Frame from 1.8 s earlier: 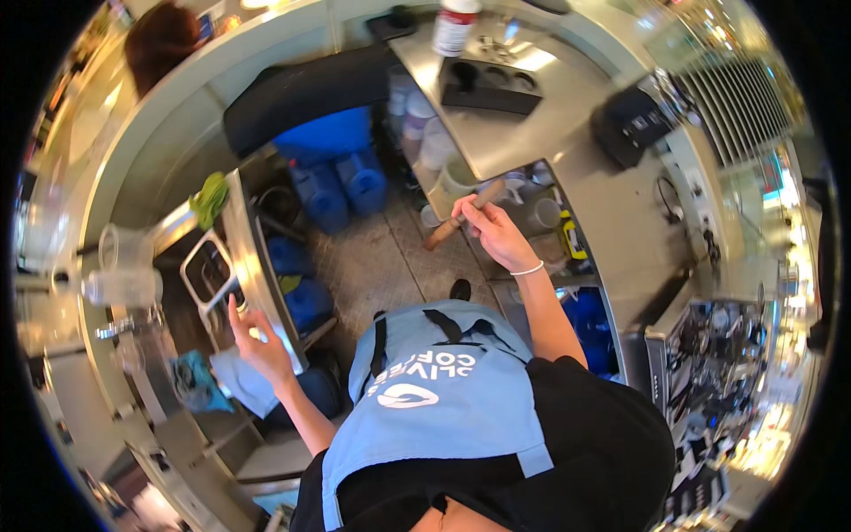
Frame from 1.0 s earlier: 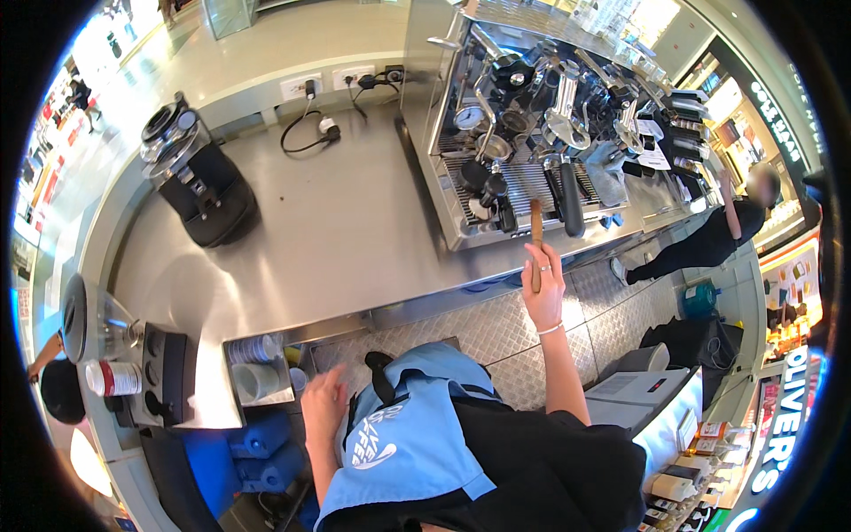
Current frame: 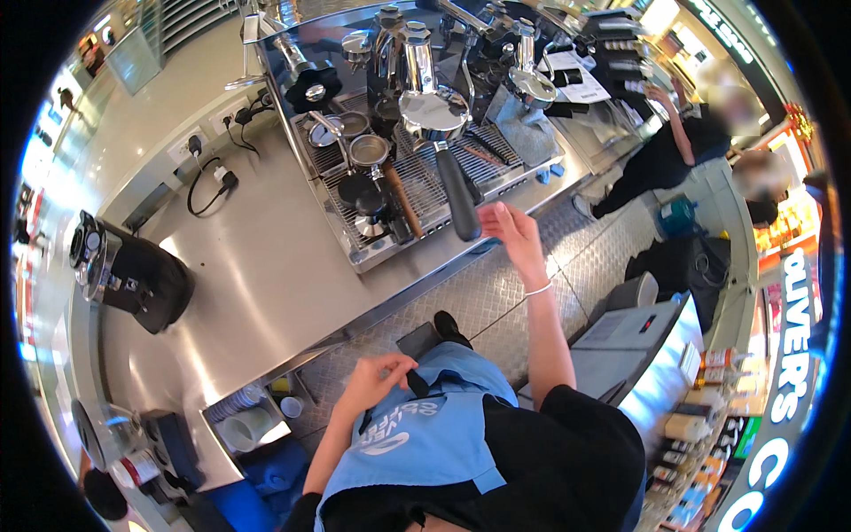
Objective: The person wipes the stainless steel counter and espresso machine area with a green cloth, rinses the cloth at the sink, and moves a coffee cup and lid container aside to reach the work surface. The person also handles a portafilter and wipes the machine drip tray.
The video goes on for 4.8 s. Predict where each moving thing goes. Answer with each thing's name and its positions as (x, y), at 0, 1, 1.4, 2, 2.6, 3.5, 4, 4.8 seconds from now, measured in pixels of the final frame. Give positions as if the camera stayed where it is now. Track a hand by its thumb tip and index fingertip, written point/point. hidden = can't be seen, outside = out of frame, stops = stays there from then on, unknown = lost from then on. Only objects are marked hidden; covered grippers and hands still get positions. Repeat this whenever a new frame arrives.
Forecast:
black-handled portafilter: (453, 182) (410, 172) (415, 187) (450, 199) (451, 191) (437, 187) (449, 189) (455, 193)
left hand: (407, 367)/(411, 363) (453, 232)/(446, 222) (454, 235)/(449, 223) (455, 230)/(451, 235) (448, 227)/(449, 233) (446, 223)/(447, 223) (480, 280)/(478, 275) (415, 359)/(389, 354)
right hand: (495, 206)/(478, 210) (366, 206)/(388, 208) (372, 218)/(391, 224) (443, 242)/(450, 239) (456, 227)/(459, 224) (439, 225)/(450, 222) (464, 226)/(470, 204) (469, 229)/(478, 222)

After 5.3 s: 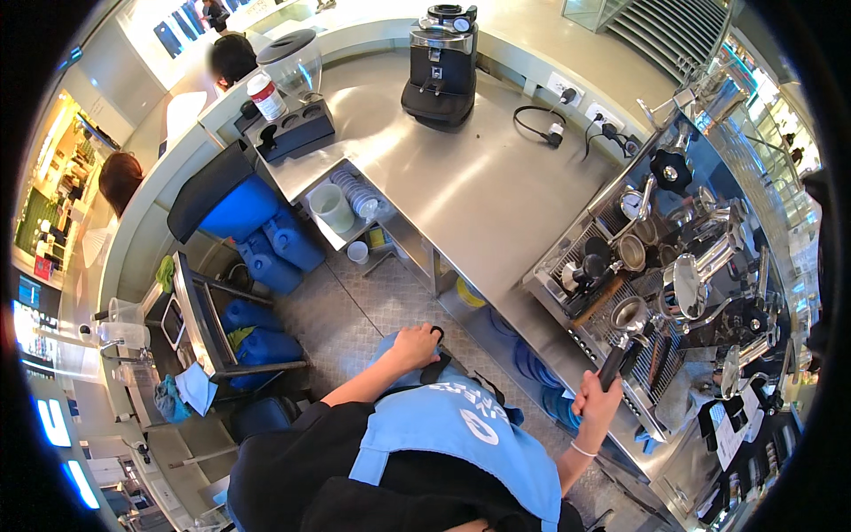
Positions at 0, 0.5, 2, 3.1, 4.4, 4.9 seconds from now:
black-handled portafilter: (620, 346) (608, 352) (347, 149) (317, 124) stops
white Cafiza bottle with red label: (267, 97) (267, 97) (267, 97) (237, 168) (262, 169) (256, 158)
piece of clear plastic wrap: hidden hidden (263, 90) (255, 170) (378, 87) (378, 78)
left hand: (436, 361)/(432, 337) (433, 364)/(430, 343) (266, 143)/(248, 135) (240, 194)/(249, 160) (263, 198)/(265, 168) (265, 179)/(259, 142)
right hand: (591, 371)/(598, 377) (578, 380)/(585, 381) (335, 156)/(349, 175) (247, 157)/(247, 157) (387, 62)/(393, 64) (272, 146)/(271, 142)

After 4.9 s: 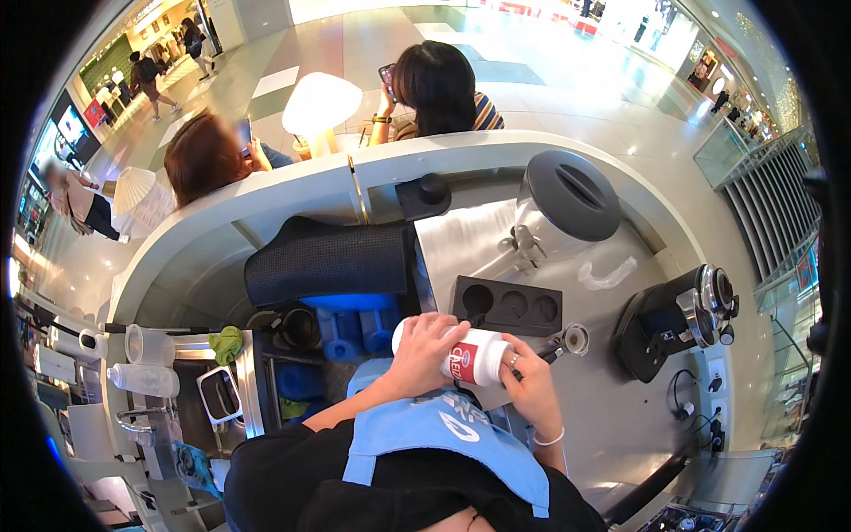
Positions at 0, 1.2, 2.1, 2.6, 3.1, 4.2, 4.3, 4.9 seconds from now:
white Cafiza bottle with red label: (460, 354) (486, 364) (477, 366) (492, 361) (513, 360) stops
piece of clear plastic wrap: (606, 275) (606, 275) (606, 275) (606, 275) (609, 256) (528, 339) (528, 351) (538, 358)
left hand: (451, 372)/(471, 324) (477, 387)/(495, 337) (465, 394)/(488, 344) (481, 393)/(495, 337) (456, 360)/(459, 338) (526, 383)/(531, 360) (524, 380)/(531, 347) (520, 374)/(531, 343)
right hand: (499, 366)/(495, 350) (515, 371)/(513, 359) (586, 338)/(590, 333) (605, 310)/(612, 307) (599, 265)/(605, 265) (566, 357)/(569, 357) (559, 355)/(561, 353) (545, 358)/(562, 335)

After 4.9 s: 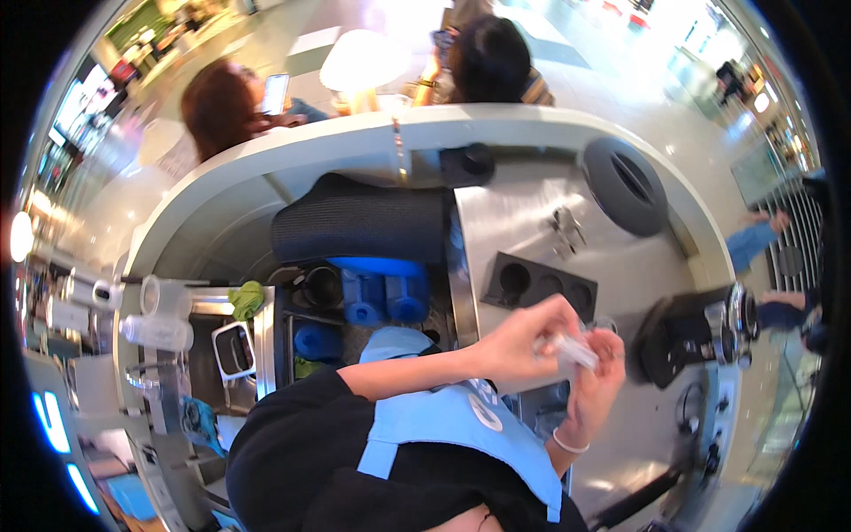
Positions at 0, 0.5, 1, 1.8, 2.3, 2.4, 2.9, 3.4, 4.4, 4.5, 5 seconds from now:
piece of clear plastic wrap: (572, 350) (546, 348) (544, 336) (542, 344) (553, 352) (558, 348) (545, 346) (534, 356) (529, 353) stops
left hand: (552, 363)/(568, 332) (528, 349)/(548, 317) (531, 341)/(550, 330) (531, 333)/(549, 322) (541, 347)/(545, 336) (543, 349)/(552, 334) (548, 329)/(548, 324) (529, 335)/(530, 328) (501, 359)/(514, 359) (501, 357)/(515, 357) (504, 349)/(519, 350)
right hand: (578, 351)/(598, 329) (564, 357)/(574, 340) (545, 346)/(569, 319) (551, 356)/(559, 357) (562, 356)/(568, 355) (563, 355)/(569, 354) (572, 347)/(570, 350) (562, 355)/(568, 354) (541, 374)/(549, 368) (543, 373)/(551, 368) (520, 381)/(528, 374)

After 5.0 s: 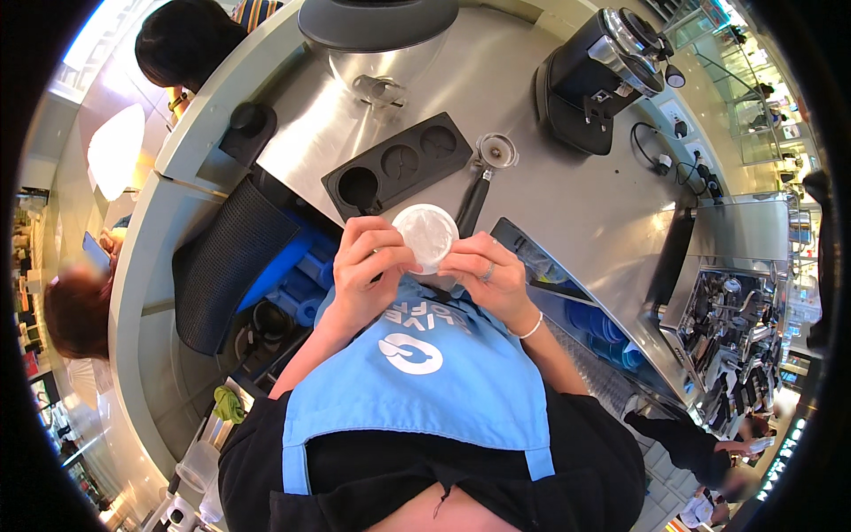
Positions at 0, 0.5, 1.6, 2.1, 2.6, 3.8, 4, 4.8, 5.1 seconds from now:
white Cafiza bottle with red label: (424, 239) (424, 239) (424, 239) (424, 239) (424, 239) (408, 238) (409, 238) (406, 232) (414, 233)
piece of clear plastic wrap: (425, 235) (420, 224) (417, 226) (400, 233) (401, 234) (410, 232) (410, 235) (409, 229) (418, 231)
left hand: (402, 260)/(411, 253) (386, 234)/(398, 228) (411, 247)/(402, 234) (381, 237)/(387, 239) (388, 236)/(378, 232) (383, 246)/(371, 235) (395, 264)/(376, 228) (426, 273)/(415, 236) (433, 261)/(414, 232)
right hand: (446, 272)/(443, 265) (448, 216)/(447, 205) (427, 227)/(426, 217) (414, 234)/(405, 221) (412, 225)/(402, 215) (408, 274)/(409, 203) (401, 273)/(408, 208) (396, 283)/(417, 256) (484, 204)/(499, 204)

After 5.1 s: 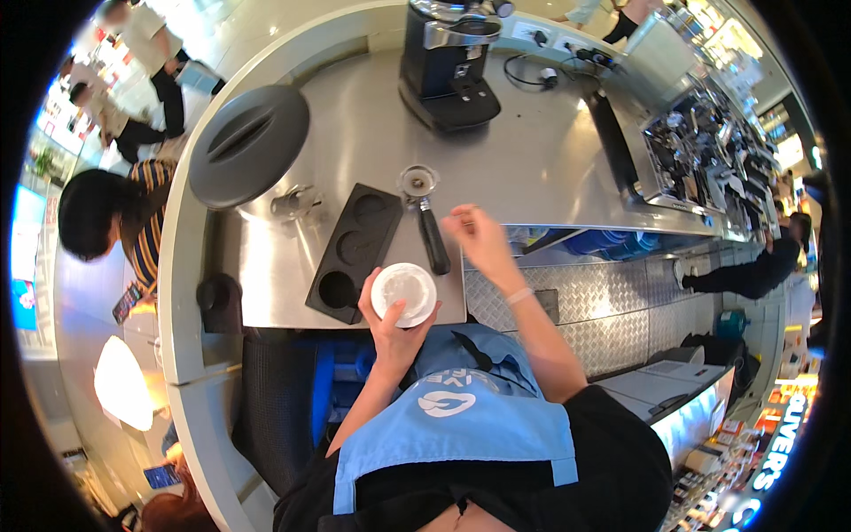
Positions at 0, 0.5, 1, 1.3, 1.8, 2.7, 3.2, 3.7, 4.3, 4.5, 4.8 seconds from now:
black-handled portafilter: (425, 215) (542, 228) (714, 269) (728, 255) (737, 233) (741, 238) (743, 237) (742, 232) (750, 221) (755, 210) (753, 190)
white Cafiza bottle with red label: (403, 295) (400, 265) (409, 262) stops
piece of clear plastic wrap: (404, 291) (391, 255) hidden hidden hidden hidden hidden hidden hidden hidden hidden
left hand: (433, 304)/(402, 296) (429, 272)/(374, 285) (662, 278)/(660, 276) (686, 269)/(683, 273) (703, 259)/(701, 265) (713, 260)/(709, 266) (712, 258)/(709, 267) (709, 252)/(706, 263) (712, 222)/(712, 241) (724, 214)/(715, 224) (726, 192)/(711, 200)
right hand: (437, 232)/(447, 221) (491, 255)/(502, 251) (650, 291)/(660, 270) (693, 290)/(691, 277) (682, 186)/(686, 178) (675, 218)/(670, 213) (679, 215)/(674, 212) (678, 216)/(674, 215) (715, 234)/(705, 234) (715, 211)/(708, 213) (714, 184)/(709, 187)

